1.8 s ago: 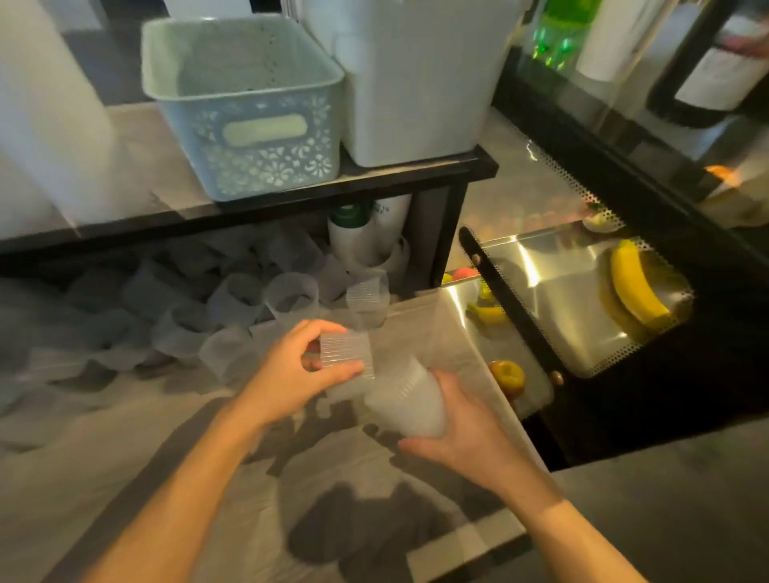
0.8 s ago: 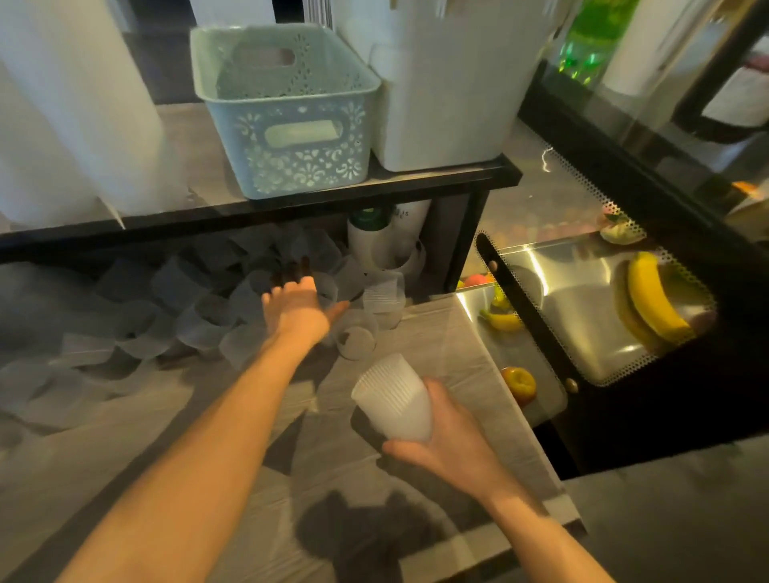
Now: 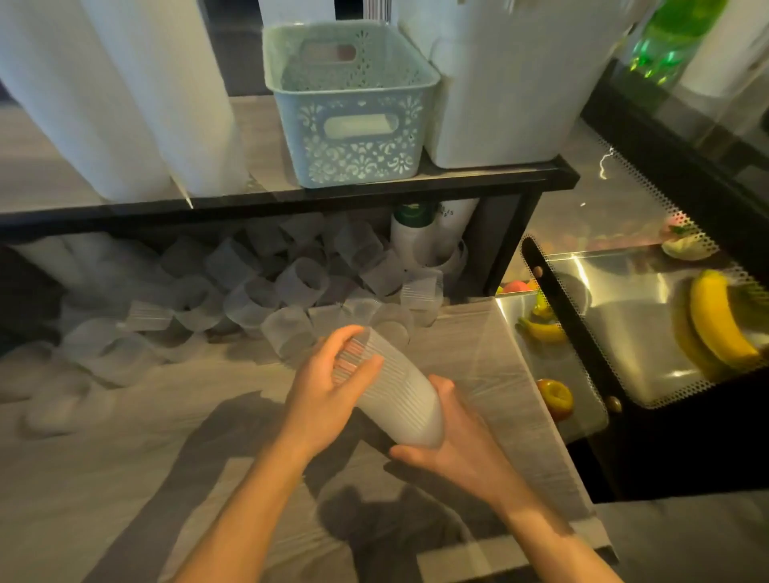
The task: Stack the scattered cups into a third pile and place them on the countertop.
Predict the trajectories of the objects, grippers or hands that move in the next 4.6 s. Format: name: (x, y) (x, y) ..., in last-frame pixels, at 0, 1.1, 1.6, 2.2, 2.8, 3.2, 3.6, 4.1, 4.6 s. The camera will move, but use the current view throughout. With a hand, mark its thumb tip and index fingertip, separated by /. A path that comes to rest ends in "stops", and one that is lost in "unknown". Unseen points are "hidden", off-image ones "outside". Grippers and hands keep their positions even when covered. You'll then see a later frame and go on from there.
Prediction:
stack of translucent plastic cups: (401, 399) (487, 377) (455, 372) (409, 407) (481, 372) (494, 358) (442, 357) (408, 372) (434, 371)
translucent ribbed plastic cup: (422, 290) (425, 292) (387, 314) (386, 373) hidden hidden hidden hidden hidden
translucent ribbed plastic cup: hidden hidden (434, 262) (434, 262) (431, 260) (441, 246) (399, 316) (376, 319) (416, 331)
left hand: (377, 362)/(369, 334) (433, 301)/(413, 266) (397, 306)/(375, 290) (405, 368)/(406, 333) (462, 281)/(427, 276) (446, 257)/(420, 272) (396, 308)/(399, 287) (380, 322)/(388, 288) (433, 340)/(431, 312)
right hand: (389, 452)/(420, 376) (465, 418)/(501, 364) (441, 417)/(472, 355) (393, 456)/(413, 382) (465, 419)/(497, 357) (475, 398)/(510, 348) (428, 407)/(456, 339) (395, 426)/(426, 353) (415, 421)/(438, 356)

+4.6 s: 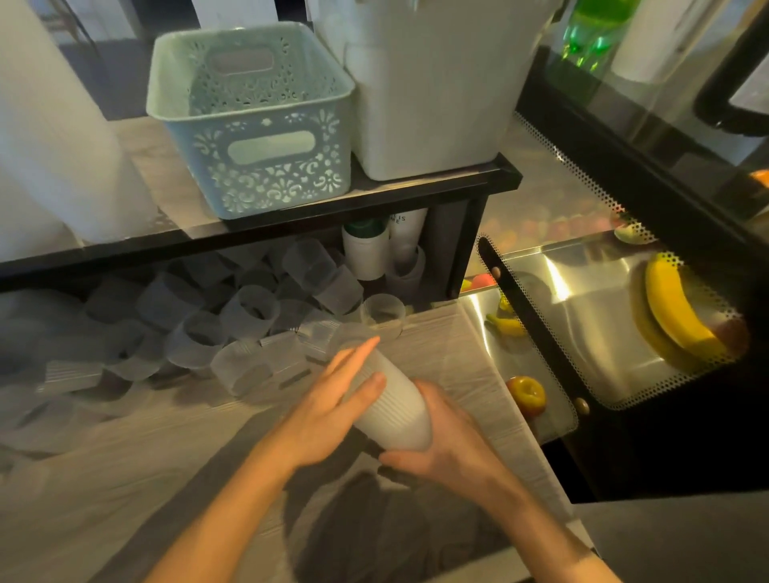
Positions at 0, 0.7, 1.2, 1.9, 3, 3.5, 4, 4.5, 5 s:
stack of translucent plastic cups: (392, 403) (464, 353) (455, 349) (413, 357) (459, 368) (456, 362) (416, 380) (401, 406) (450, 401)
translucent ribbed plastic cup: (405, 269) (410, 260) (413, 264) (373, 305) hidden hidden hidden hidden hidden
translucent ribbed plastic cup: hidden hidden hidden (406, 274) (415, 279) (415, 273) (378, 336) (378, 371) hidden
left hand: (380, 377)/(384, 336) (421, 270)/(392, 237) (427, 270)/(399, 232) (380, 305)/(377, 271) (438, 298)/(412, 289) (432, 269)/(395, 266) (400, 352)/(392, 307) (395, 385)/(393, 342) (402, 320)/(391, 285)
right hand: (377, 459)/(398, 381) (449, 395)/(486, 343) (439, 388)/(473, 342) (403, 404)/(433, 343) (436, 402)/(472, 353) (440, 395)/(472, 342) (402, 424)/(430, 358) (383, 458)/(412, 382) (432, 448)/(458, 382)

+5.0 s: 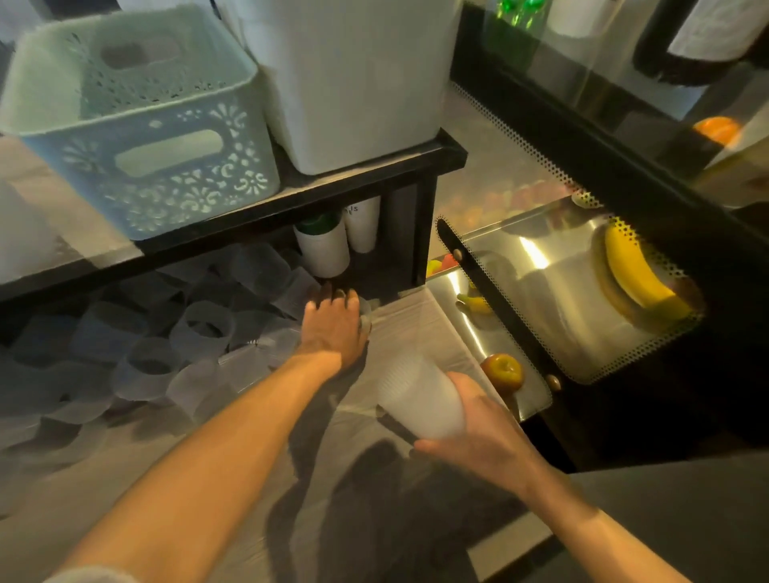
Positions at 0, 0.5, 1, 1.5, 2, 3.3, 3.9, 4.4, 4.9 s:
stack of translucent plastic cups: (422, 397) (390, 386) (323, 439) (355, 434) (402, 398) (279, 468) (300, 433) (291, 419) (244, 478)
translucent ribbed plastic cup: (348, 320) (331, 345) (266, 405) hidden hidden hidden hidden hidden hidden
translucent ribbed plastic cup: (319, 356) (319, 356) (319, 356) (319, 356) (325, 362) (250, 429) hidden hidden hidden
translucent ribbed plastic cup: (202, 332) (202, 332) (202, 332) (202, 332) (202, 332) (202, 332) (205, 329) (170, 360) (157, 468)
left hand: (368, 316)/(352, 281) (331, 340)/(320, 306) (283, 424)/(280, 365) (324, 389)/(294, 341) (340, 372)/(338, 322) (222, 413)/(214, 387) (218, 346)/(190, 355) (169, 368)/(135, 340) (133, 467)/(162, 426)
right hand: (408, 449)/(429, 375) (379, 438)/(404, 363) (311, 506)/(334, 398) (351, 499)/(373, 408) (393, 451)/(419, 376) (279, 548)/(301, 442) (295, 501)/(321, 411) (285, 485)/(316, 393) (247, 546)/(254, 434)

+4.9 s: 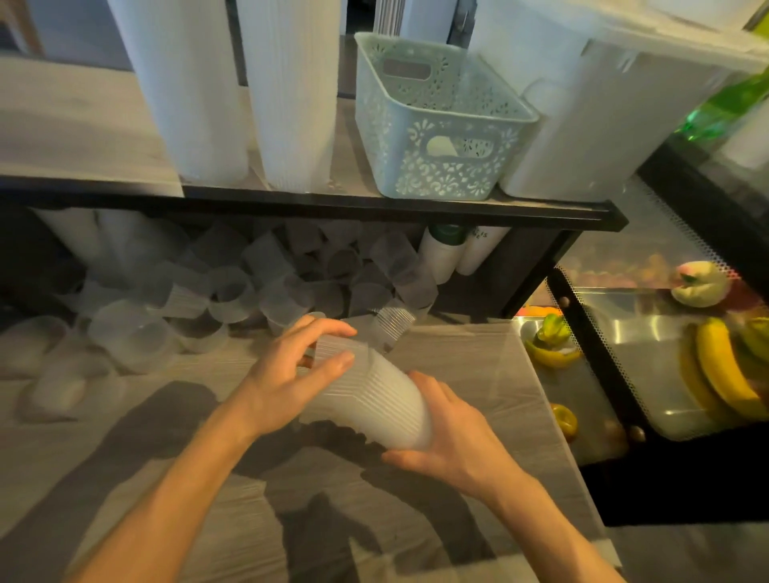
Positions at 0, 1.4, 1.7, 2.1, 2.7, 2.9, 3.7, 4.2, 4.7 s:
stack of translucent plastic cups: (387, 405) (453, 410) (414, 411) (394, 427) (406, 407) (402, 405) (383, 415) (408, 409) (469, 398)
translucent ribbed plastic cup: hidden (365, 346) (358, 369) (369, 395) hidden hidden hidden hidden hidden
translucent ribbed plastic cup: (323, 334) (323, 334) (323, 334) (323, 334) (310, 333) (312, 337) (342, 374) hidden hidden
left hand: (347, 355)/(357, 337) (373, 359)/(345, 331) (349, 360)/(353, 329) (387, 395)/(384, 347) (317, 320)/(268, 338) (333, 323)/(288, 336) (361, 372)/(343, 357) (358, 326)/(363, 341) (406, 303)/(362, 324)
right hand: (381, 458)/(399, 375) (445, 468)/(469, 401) (412, 472)/(431, 398) (391, 487)/(405, 402) (402, 465)/(426, 392) (400, 464)/(423, 391) (373, 476)/(399, 403) (398, 469)/(430, 403) (458, 452)/(487, 394)

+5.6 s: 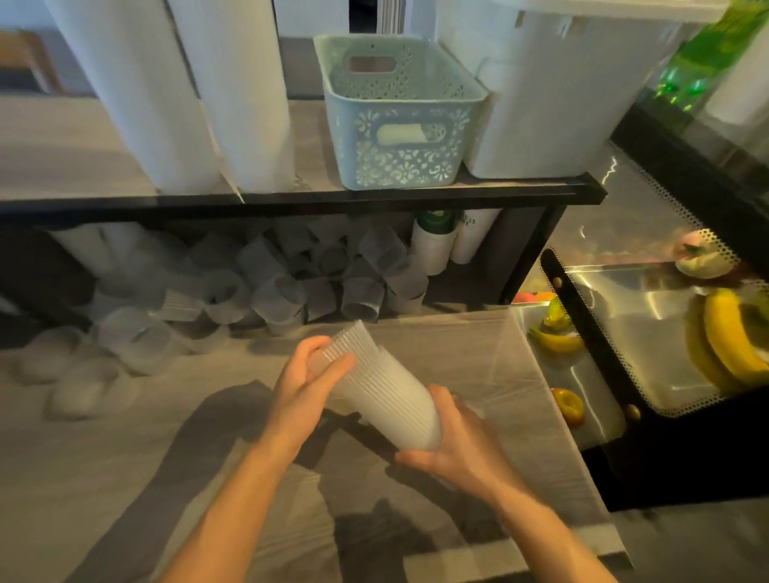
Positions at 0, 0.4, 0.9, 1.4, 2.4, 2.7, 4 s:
stack of translucent plastic cups: (394, 403) (380, 398) (442, 367) (475, 362) (434, 373) (427, 375) (450, 372)
translucent ribbed plastic cup: (351, 351) (351, 367) hidden hidden hidden hidden hidden
translucent ribbed plastic cup: (383, 249) (383, 249) (383, 249) (383, 249) (396, 321) (403, 342) hidden
translucent ribbed plastic cup: (406, 278) (406, 278) (406, 278) (406, 278) (406, 278) (406, 278) (391, 302)
left hand: (353, 356)/(339, 342) (364, 374)/(349, 348) (402, 259)/(378, 285) (414, 272)/(390, 282) (399, 310)/(393, 311) (424, 343)/(407, 331) (404, 296)/(390, 285)
right hand: (390, 461)/(415, 387) (376, 461)/(399, 389) (433, 419)/(466, 363) (465, 410)/(497, 365) (428, 428)/(451, 366) (419, 434)/(445, 371) (450, 427)/(478, 372)

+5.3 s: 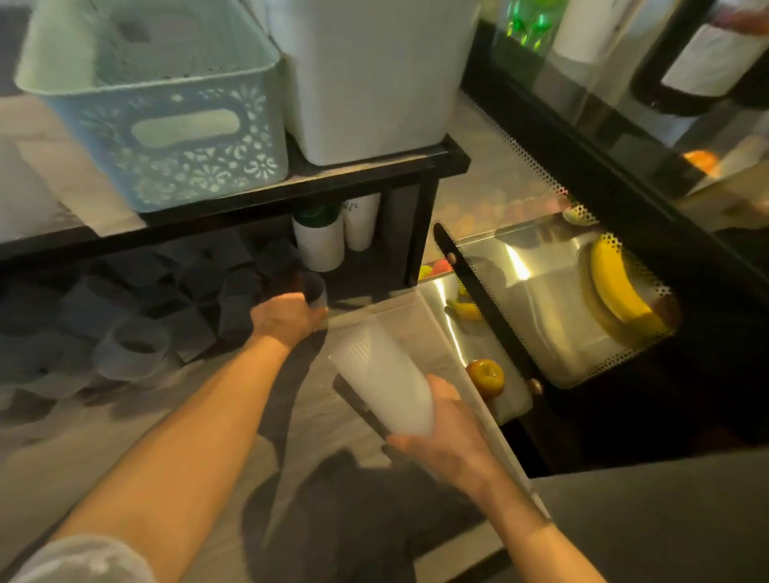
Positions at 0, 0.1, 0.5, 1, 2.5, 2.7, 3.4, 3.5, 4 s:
stack of translucent plastic cups: (384, 380) (392, 377) (387, 372) (320, 405) (351, 368) (341, 376) (248, 444) (234, 451) (278, 428)
translucent ribbed plastic cup: (305, 295) (307, 295) (291, 275) (251, 359) hidden hidden hidden hidden hidden
translucent ribbed plastic cup: hidden hidden hidden hidden (252, 327) (248, 346) (164, 397) (153, 408) hidden
left hand: (324, 302)/(302, 304) (330, 299)/(298, 295) (302, 271)/(265, 291) (247, 368)/(249, 343) (270, 322)/(237, 322) (271, 350)/(241, 331) (172, 416)/(164, 364) (149, 431)/(157, 370) (192, 378)/(165, 350)
right hand: (381, 444)/(414, 376) (392, 439)/(423, 375) (389, 433)/(415, 371) (330, 482)/(345, 397) (343, 428)/(383, 364) (337, 437)/(374, 374) (241, 531)/(289, 437) (225, 543)/(278, 442) (280, 504)/(317, 419)

